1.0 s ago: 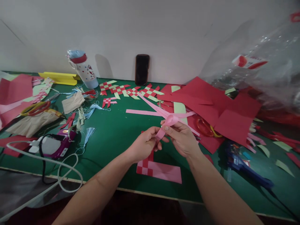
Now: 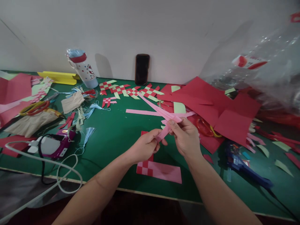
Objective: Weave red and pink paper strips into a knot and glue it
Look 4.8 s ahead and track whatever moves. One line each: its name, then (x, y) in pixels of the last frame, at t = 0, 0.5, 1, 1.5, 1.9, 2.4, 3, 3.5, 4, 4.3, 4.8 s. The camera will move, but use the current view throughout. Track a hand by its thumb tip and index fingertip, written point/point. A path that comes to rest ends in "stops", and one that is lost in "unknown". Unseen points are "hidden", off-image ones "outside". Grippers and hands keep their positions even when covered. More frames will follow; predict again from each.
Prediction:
folded pink paper strip: (166, 130) (167, 128) (168, 127) (167, 127) (170, 128) (169, 126) (158, 131) (161, 130) (172, 121) (173, 120) (171, 123)
left hand: (158, 141)/(167, 140) (162, 132)/(163, 139) (161, 132)/(163, 139) (161, 131)/(161, 140) (162, 133)/(163, 141) (157, 131)/(157, 139) (151, 131)/(152, 133) (147, 119)/(147, 123) (161, 136)/(160, 138) (156, 130)/(155, 134) (143, 129)/(146, 126)
right hand: (169, 120)/(172, 124) (170, 121)/(171, 123) (178, 119)/(173, 123) (166, 124)/(164, 127) (177, 118)/(171, 124) (183, 115)/(176, 121) (158, 131)/(157, 132) (159, 131)/(160, 132) (171, 122)/(168, 123) (171, 120)/(170, 122) (171, 120)/(172, 126)

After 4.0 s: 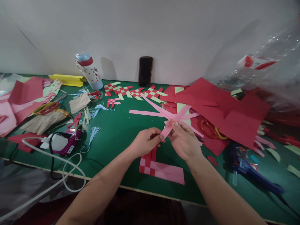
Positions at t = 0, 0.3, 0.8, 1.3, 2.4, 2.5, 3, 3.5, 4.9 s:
folded pink paper strip: (174, 121) (175, 121) (174, 123) (168, 124) (167, 128) (167, 128) (167, 128) (167, 128) (164, 142)
red and pink woven paper piece: (152, 166) (152, 166) (152, 166) (151, 166) (149, 163) (149, 163) (148, 163) (145, 161) (150, 163)
left hand: (163, 136)/(163, 139) (158, 130)/(158, 135) (146, 129)/(149, 126) (153, 182)/(150, 165) (150, 186)/(148, 165) stops
right hand: (173, 123)/(171, 123) (173, 120)/(172, 123) (173, 120)/(174, 126) (166, 122)/(168, 120) (146, 133)/(146, 134) (146, 133)/(145, 133) (146, 132)/(146, 135) (151, 152)/(147, 150) (168, 145)/(170, 145)

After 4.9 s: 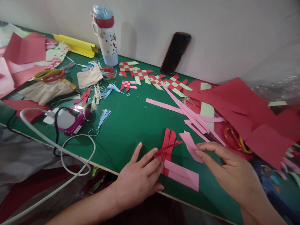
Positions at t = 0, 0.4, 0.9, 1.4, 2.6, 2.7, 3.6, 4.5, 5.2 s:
folded pink paper strip: (191, 146) (188, 148) (181, 145) (194, 138) (187, 141) (186, 141) (176, 146) (180, 129) (179, 123)
right hand: (196, 151)/(195, 150) (192, 149)/(191, 149) (186, 145)/(184, 146) (197, 138)/(198, 138) (190, 138)/(188, 138) (191, 139)/(189, 139) (177, 140)/(175, 143) (181, 124)/(177, 124) (166, 134)/(164, 136)

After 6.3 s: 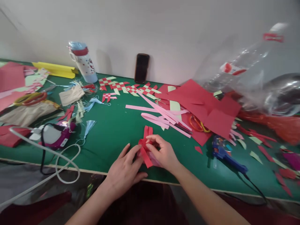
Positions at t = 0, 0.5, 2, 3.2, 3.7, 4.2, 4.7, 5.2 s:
folded pink paper strip: (155, 121) (155, 121) (153, 140) (153, 135) (154, 142) (152, 147) (151, 147) (147, 147)
right hand: (148, 144)/(146, 139) (149, 139)/(144, 137) (154, 142)/(151, 142) (148, 129)/(149, 133) (146, 137)/(143, 137) (149, 141)/(143, 144) (150, 146)/(141, 142) (144, 142)/(141, 143)

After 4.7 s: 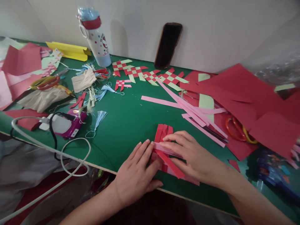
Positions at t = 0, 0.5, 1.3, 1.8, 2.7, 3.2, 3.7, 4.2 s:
folded pink paper strip: (168, 150) (163, 150) (169, 151) (176, 152) (177, 159) (178, 159) (176, 158) (179, 159)
left hand: (161, 185)/(158, 161) (161, 182)/(160, 159) (160, 180)/(162, 158) (160, 162)/(166, 149) (158, 167)/(163, 148) (159, 163)/(167, 150) (157, 165)/(162, 148) (166, 160)/(169, 151)
right hand: (170, 153)/(158, 146) (163, 147)/(158, 147) (171, 145)/(166, 146) (182, 151)/(178, 147) (188, 161)/(182, 160) (187, 159)/(179, 155) (186, 158)/(178, 154) (189, 160)/(178, 153)

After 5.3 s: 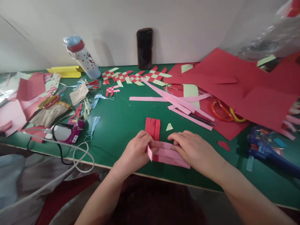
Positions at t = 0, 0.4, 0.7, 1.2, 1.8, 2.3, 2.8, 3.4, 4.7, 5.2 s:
folded pink paper strip: (165, 146) (162, 144) (163, 146) (162, 145) (164, 149) (161, 139) (161, 137) (161, 142) (151, 137) (155, 138)
left hand: (155, 147)/(152, 149) (155, 146)/(160, 140) (155, 144)/(158, 142) (151, 145)/(157, 140) (152, 148)/(156, 137) (149, 144)/(158, 141) (155, 144)/(157, 141) (151, 144)/(154, 146) (148, 137)/(149, 142) (150, 138)/(154, 139)
right hand: (176, 144)/(171, 144) (169, 140)/(166, 142) (157, 131)/(152, 128) (173, 144)/(172, 148) (161, 142)/(162, 141) (160, 137)/(157, 136) (160, 136)/(157, 135) (160, 123)/(161, 119) (173, 163)/(167, 165) (169, 166)/(165, 169)

